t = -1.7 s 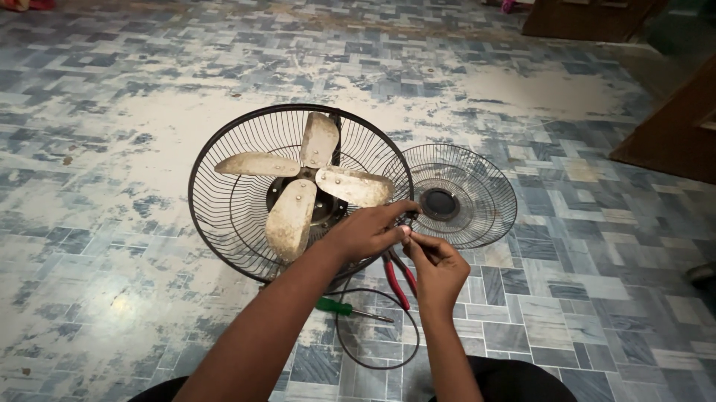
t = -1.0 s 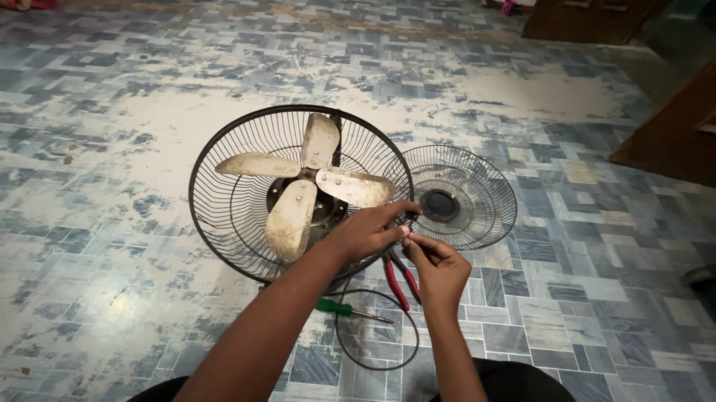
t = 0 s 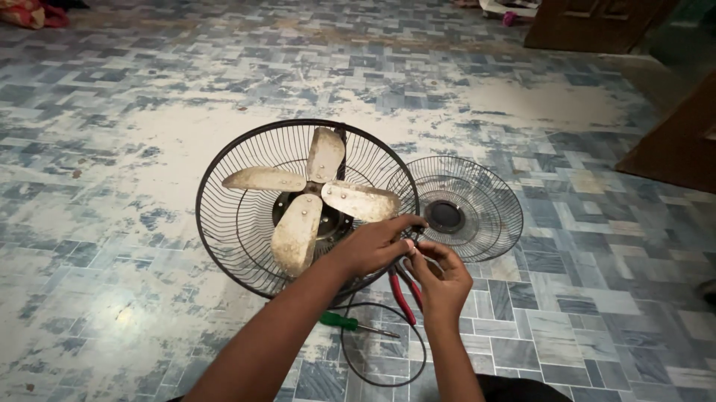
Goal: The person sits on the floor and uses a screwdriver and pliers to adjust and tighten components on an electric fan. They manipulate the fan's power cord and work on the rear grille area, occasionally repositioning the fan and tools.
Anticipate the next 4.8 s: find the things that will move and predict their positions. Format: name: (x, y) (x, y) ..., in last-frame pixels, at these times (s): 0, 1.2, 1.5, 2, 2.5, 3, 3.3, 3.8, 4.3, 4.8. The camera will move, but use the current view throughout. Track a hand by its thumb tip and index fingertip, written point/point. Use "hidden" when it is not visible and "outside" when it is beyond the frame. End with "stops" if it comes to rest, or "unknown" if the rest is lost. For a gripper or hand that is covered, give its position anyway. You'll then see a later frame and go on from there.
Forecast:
right hand: (417, 252)/(421, 244) (417, 253)/(420, 237) (413, 254)/(418, 238) (414, 251)/(420, 234) (418, 250)/(420, 236) (417, 253)/(417, 233) (414, 251)/(417, 234) (417, 254)/(417, 236) (416, 252)/(418, 237) (357, 322)/(361, 296)

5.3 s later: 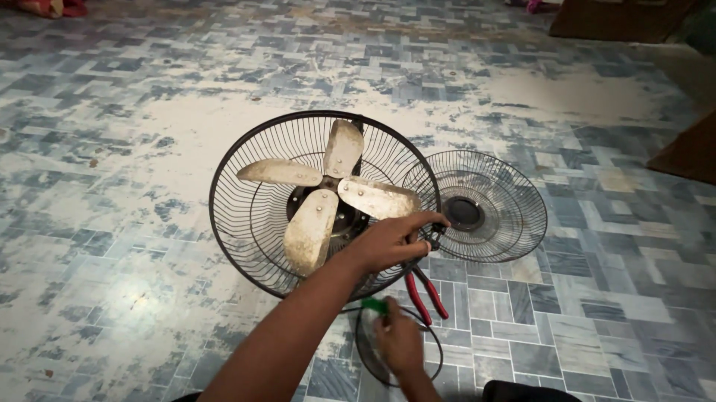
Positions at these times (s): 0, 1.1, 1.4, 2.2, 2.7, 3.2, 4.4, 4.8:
green-handled screwdriver: (384, 309) (500, 298) (497, 281) (496, 276) (497, 275) (495, 276) (436, 283) (430, 282)
right hand: (378, 320)/(385, 296) (521, 316)/(515, 288) (518, 301)/(511, 277) (516, 298)/(509, 274) (517, 299)/(512, 276) (514, 299)/(508, 277) (383, 289)/(382, 296) (378, 285)/(382, 295)

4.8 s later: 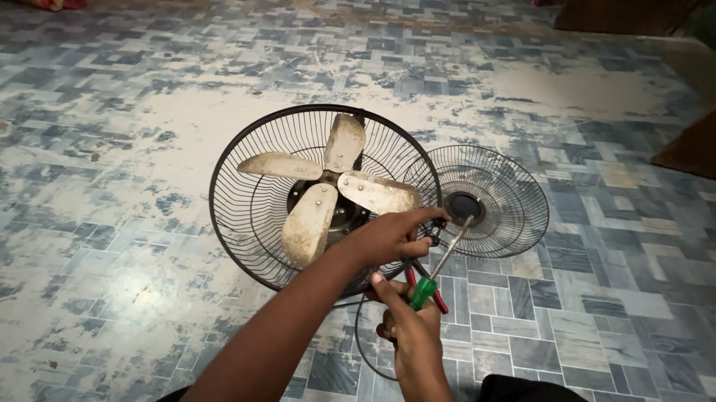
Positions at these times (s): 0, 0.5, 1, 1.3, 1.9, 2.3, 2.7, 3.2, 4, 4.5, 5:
black electric fan with pale blades: (328, 185) (327, 188) (326, 188) (327, 187) (328, 187) (327, 186) (324, 186) (330, 188) (327, 197) (320, 199) (321, 200)
green-handled screwdriver: (432, 277) (427, 276) (428, 275) (423, 273) (421, 267) (421, 269) (434, 264) (456, 191) (438, 230) (426, 251) (415, 265)
left hand: (430, 248)/(446, 214) (431, 252)/(447, 216) (430, 251)/(446, 219) (428, 251)/(445, 216) (431, 250)/(444, 214) (426, 250)/(439, 213) (429, 250)/(443, 213) (431, 253)/(444, 218) (382, 304)/(420, 279) (376, 307)/(414, 276) (374, 304)/(371, 278)
right hand: (379, 279)/(383, 290) (377, 281)/(386, 292) (378, 280)/(391, 289) (377, 280)/(392, 292) (375, 279)/(390, 284) (373, 281)/(391, 281) (405, 274)/(418, 284) (440, 195)/(446, 219) (429, 244)/(434, 267) (418, 286)/(409, 266) (415, 286)/(404, 262)

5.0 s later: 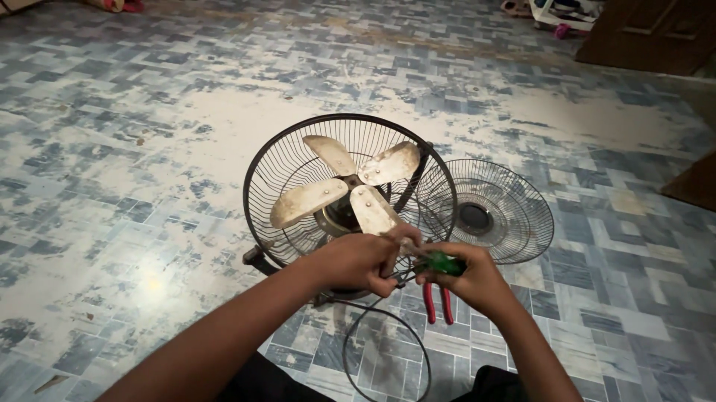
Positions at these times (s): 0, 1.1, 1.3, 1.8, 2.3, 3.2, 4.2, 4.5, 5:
green-handled screwdriver: (430, 258) (409, 268) (410, 267) (410, 267) (401, 265) (361, 267) stops
left hand: (389, 287)/(389, 265) (380, 281)/(380, 265) (324, 212)/(315, 195) (253, 196)/(248, 177) (256, 197)/(253, 168) (240, 165)/(257, 173) (324, 284)/(337, 271) (330, 283)/(336, 274) (340, 291)/(338, 276)
right hand: (427, 277)/(419, 255) (401, 292)/(400, 272) (402, 292)/(403, 275) (403, 291)/(404, 276) (395, 293)/(397, 272) (345, 289)/(362, 261) (347, 293)/(360, 262) (347, 295)/(360, 264) (347, 297)/(366, 267)

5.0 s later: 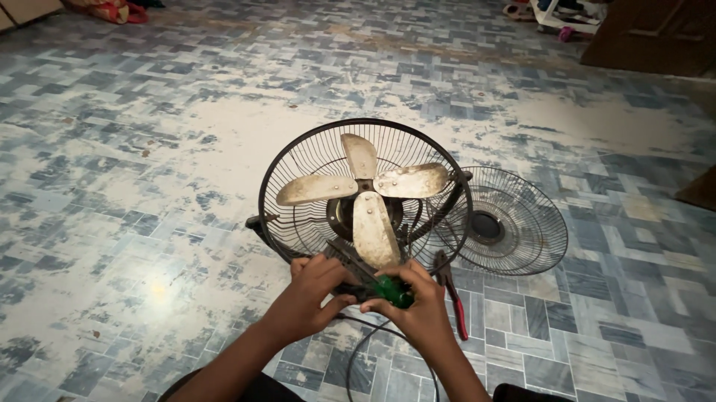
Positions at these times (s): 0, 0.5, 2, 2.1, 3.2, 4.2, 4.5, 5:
green-handled screwdriver: (374, 281) (377, 281) (399, 276) (398, 274) (468, 303) (462, 310) (463, 308) (457, 304)
left hand: (354, 302)/(352, 286) (357, 302)/(362, 284) (383, 316)/(379, 276) (392, 306)/(386, 275) (397, 301)/(391, 283) stops
right hand: (361, 308)/(380, 276) (373, 308)/(384, 278) (389, 300)/(406, 282) (388, 299)/(407, 283) (480, 321)/(477, 297) (466, 324)/(462, 301) (478, 327)/(481, 309) (465, 320)/(469, 304)

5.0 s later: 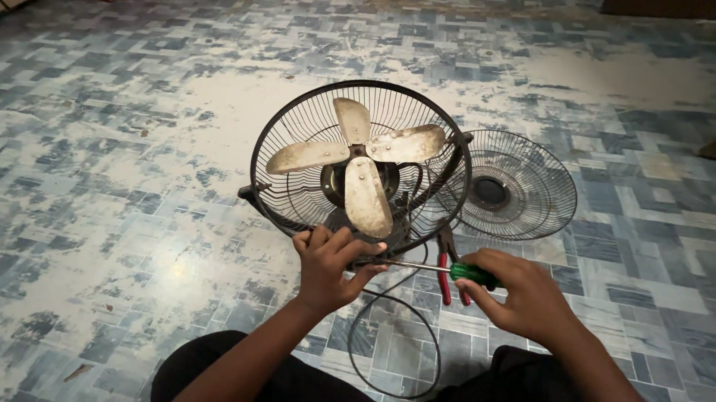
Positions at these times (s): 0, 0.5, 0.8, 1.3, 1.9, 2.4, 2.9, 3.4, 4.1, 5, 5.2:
green-handled screwdriver: (451, 270) (452, 266) (453, 269) (457, 271) (396, 274) (394, 272) (394, 272) (392, 271) (392, 267) (390, 266) (392, 260)
left hand: (388, 271)/(379, 249) (387, 270)/(379, 250) (389, 269)/(379, 249) (388, 268)/(379, 249) (384, 271)/(375, 248) (350, 277)/(361, 253) stops
right hand: (459, 286)/(463, 270) (459, 281)/(461, 261) (450, 290)/(454, 259) (467, 286)/(460, 262) (400, 277)/(379, 255) (398, 270)/(377, 262) (397, 270)/(377, 263) (394, 267)/(377, 262) (395, 268)/(383, 260) (394, 263)/(383, 262) (394, 258)/(384, 258)

